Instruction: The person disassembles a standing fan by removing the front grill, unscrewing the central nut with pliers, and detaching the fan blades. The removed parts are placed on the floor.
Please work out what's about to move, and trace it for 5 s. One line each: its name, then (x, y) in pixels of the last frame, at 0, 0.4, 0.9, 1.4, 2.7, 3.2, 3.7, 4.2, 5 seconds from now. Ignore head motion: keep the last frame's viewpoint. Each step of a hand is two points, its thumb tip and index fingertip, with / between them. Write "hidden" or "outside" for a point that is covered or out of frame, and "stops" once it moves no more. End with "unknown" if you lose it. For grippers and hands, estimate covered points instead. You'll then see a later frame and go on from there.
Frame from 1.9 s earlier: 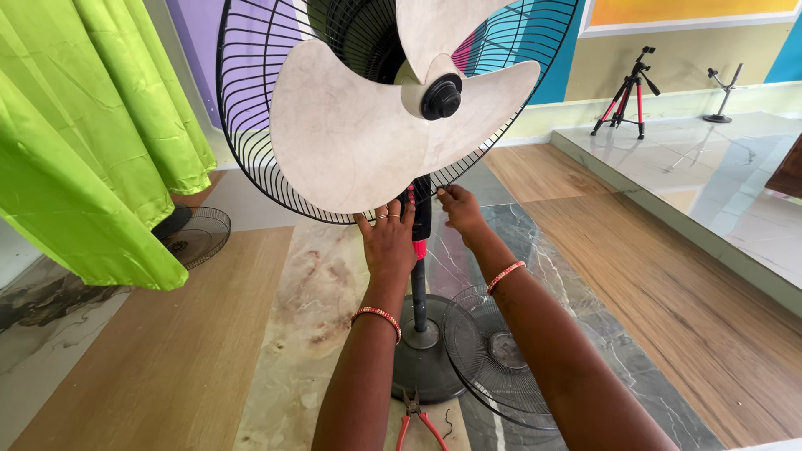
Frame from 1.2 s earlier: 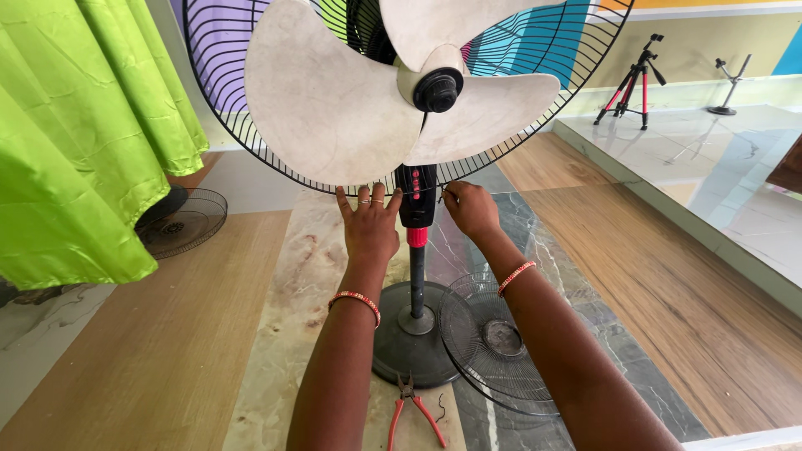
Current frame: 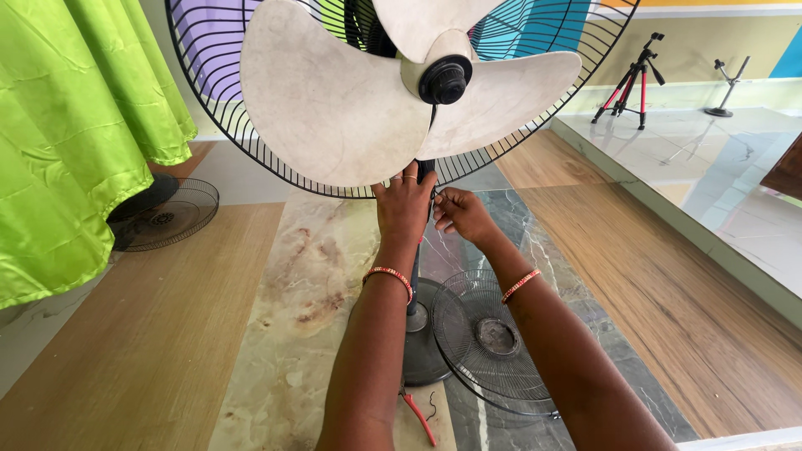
short black tie wire: (434, 198) (422, 206) (435, 183) (431, 220) (445, 404) stops
standing fan head with white blades: (439, 78) (427, 74) (425, 69) (429, 61) hidden hidden (343, 152) (434, 54) (434, 54)
left hand: (424, 192)/(427, 180) (409, 181)/(412, 176) (406, 195)/(411, 169) (407, 215)/(416, 174) (422, 209)/(422, 183) (423, 207)/(424, 181) (424, 214)/(428, 167) (421, 247)/(424, 186) outside
right hand: (438, 196)/(438, 209) (427, 210)/(425, 224) (441, 190)/(435, 194) (440, 233)/(435, 229) (447, 410)/(444, 409) (451, 415)/(453, 410) (437, 430)/(439, 427) (453, 433)/(453, 431) (458, 180)/(460, 168)

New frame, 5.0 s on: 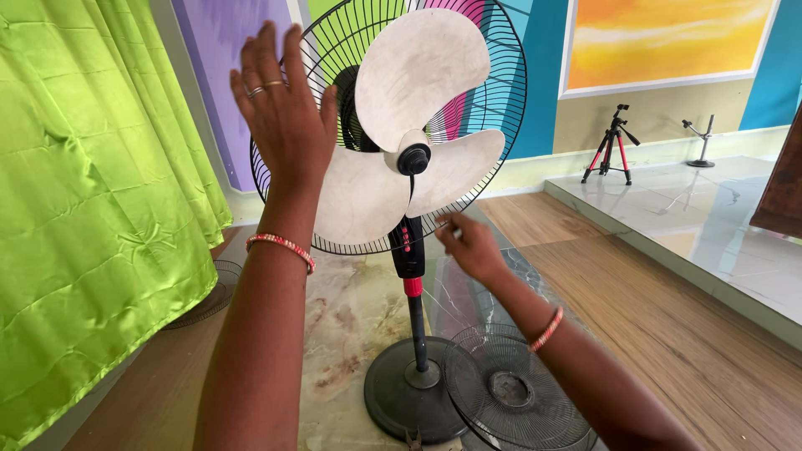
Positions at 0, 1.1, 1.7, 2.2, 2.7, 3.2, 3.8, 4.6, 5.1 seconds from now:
red-handled pliers: (415, 442) (415, 442) (415, 442) (415, 442) (415, 442) (429, 448) outside (421, 299) (465, 212)
left hand: (331, 89)/(294, 34) (264, 126)/(280, 111) (325, 125)/(297, 117) (322, 147)/(269, 115) (346, 326)/(328, 314) outside outside (403, 339)/(395, 313) (519, 273)/(513, 251)
right hand: (438, 233)/(440, 224) (417, 150)/(429, 178) (438, 142)/(437, 180) (442, 199)/(439, 227) (452, 356)/(454, 366) outside outside (453, 347)/(451, 344) (476, 267)/(466, 242)

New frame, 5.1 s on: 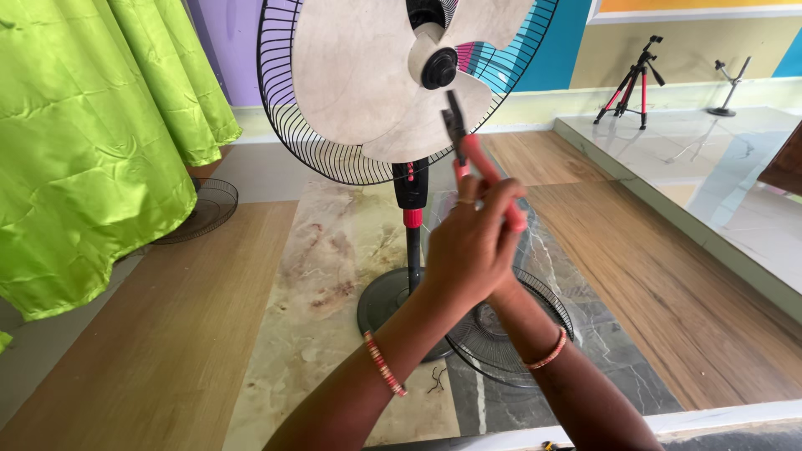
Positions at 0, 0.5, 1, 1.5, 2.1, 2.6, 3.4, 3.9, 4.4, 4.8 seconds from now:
red-handled pliers: (467, 150) (477, 130) (475, 118) (473, 118) (468, 110) (472, 151) (476, 162) (474, 139) (479, 116) (470, 109)
left hand: (521, 212)/(517, 187) (550, 171)/(549, 135) (557, 150)/(556, 110) (542, 158)/(554, 109) (512, 143)/(525, 86) (471, 151)/(445, 119) (476, 163)/(479, 171) (478, 159)/(481, 166) (483, 148)/(498, 168) (470, 138)/(486, 161)
right hand: (475, 206)/(466, 179) (474, 208)/(468, 189) (481, 191)/(471, 177) (512, 137)/(487, 118) (555, 85)/(472, 103) (488, 140)/(474, 132) (484, 165)/(498, 132) (517, 153)/(517, 142) (526, 116)/(525, 100) (525, 108)/(516, 99)

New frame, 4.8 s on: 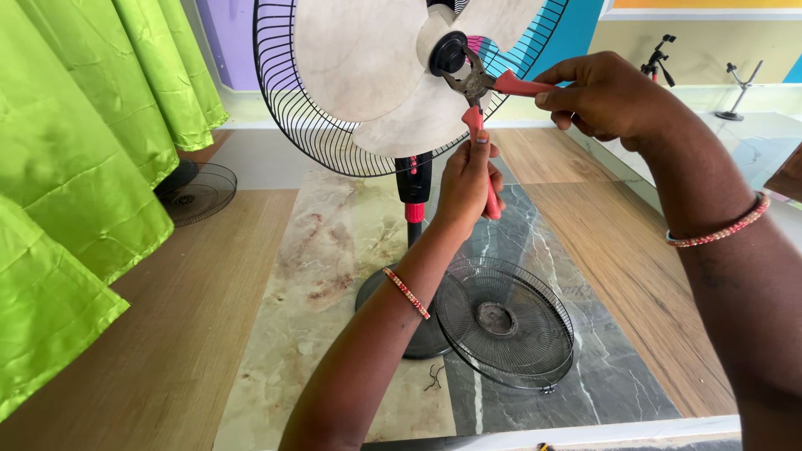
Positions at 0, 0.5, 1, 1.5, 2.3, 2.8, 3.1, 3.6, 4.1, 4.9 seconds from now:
red-handled pliers: (486, 100) (468, 96) (458, 96) (456, 104) (463, 93) (461, 95) (453, 94) (451, 94) (452, 92) (457, 106)
standing fan head with white blades: (442, 48) (429, 39) (425, 40) (426, 46) (432, 43) (427, 38) (427, 38) (423, 38) stops
left hand: (482, 130)/(497, 155) (450, 120)/(471, 143) (441, 123)/(457, 134) (445, 112)/(459, 130) (453, 115)/(444, 120) (451, 121)/(459, 138) (438, 115)/(444, 139) (439, 108)/(441, 133) (442, 97)/(450, 106) (503, 116)/(459, 100)
right hand: (542, 101)/(533, 91) (527, 105)/(515, 95) (509, 114)/(497, 115) (493, 133)/(479, 136) (467, 147)/(456, 159) (454, 167)/(444, 184) (479, 161)/(487, 144) (498, 126)/(505, 117) (485, 130)/(473, 136) (454, 173)/(452, 179)

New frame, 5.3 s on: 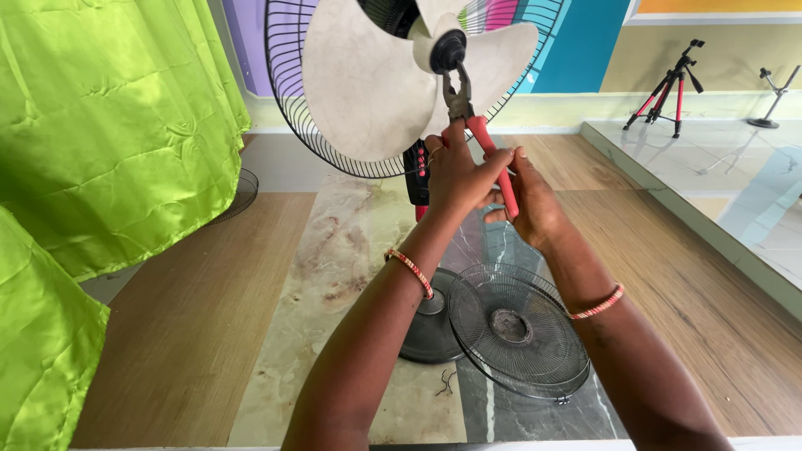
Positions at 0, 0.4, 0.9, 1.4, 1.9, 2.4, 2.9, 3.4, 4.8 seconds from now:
red-handled pliers: (466, 125) (488, 128) (502, 115) (490, 87) (483, 84) (470, 97) (458, 105) (457, 108) (481, 122)
standing fan head with white blades: (441, 48) (453, 53) (453, 53) (453, 53) (435, 38) (439, 25) (451, 22) (445, 26) (475, 12)
left hand: (511, 154)/(468, 116) (490, 159)/(486, 126) (501, 175)/(491, 153) (502, 140)/(493, 136) (491, 125)/(483, 125) (470, 120)/(466, 126) (455, 97)/(461, 123) (486, 104)/(486, 117) (488, 130)/(485, 163)
right hand: (516, 154)/(484, 159) (515, 161)/(518, 138) (547, 124)/(544, 103) (540, 81)/(553, 70) (533, 87)/(539, 88) (514, 112)/(513, 117) (479, 137)/(470, 155) (463, 153)/(452, 168) (498, 156)/(497, 163)

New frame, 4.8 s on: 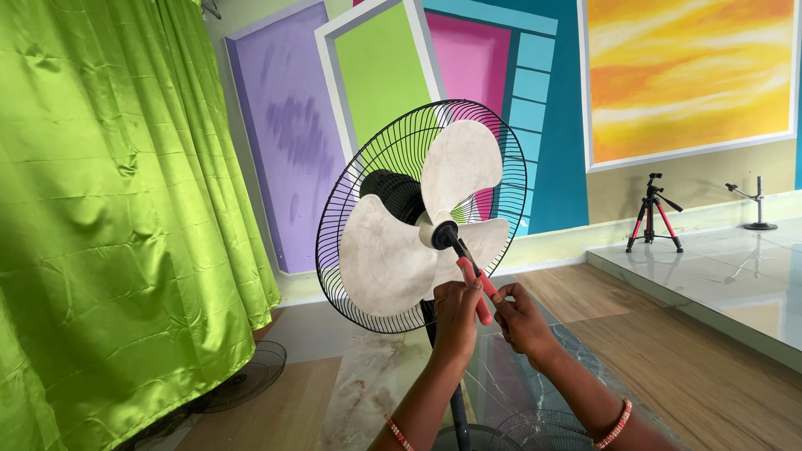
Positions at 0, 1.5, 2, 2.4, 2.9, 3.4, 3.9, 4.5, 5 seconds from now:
red-handled pliers: (472, 272) (457, 260) (467, 282) (462, 289) (475, 285) (473, 267) (478, 257) (461, 254) (455, 264)
left hand: (478, 283)/(483, 308) (495, 262)/(477, 273) (484, 288)/(477, 289) (472, 343)/(470, 315) (486, 338)/(483, 330) (498, 323)/(496, 319) (509, 309)/(507, 311) (473, 289)/(474, 302) (473, 277)/(473, 291)
right hand: (495, 296)/(497, 300) (509, 265)/(461, 269) (493, 287)/(480, 307) (490, 313)/(477, 311) (516, 302)/(502, 302) (511, 260)/(506, 266) (515, 241)/(511, 237) (508, 251)/(501, 255) (492, 289)/(481, 296)

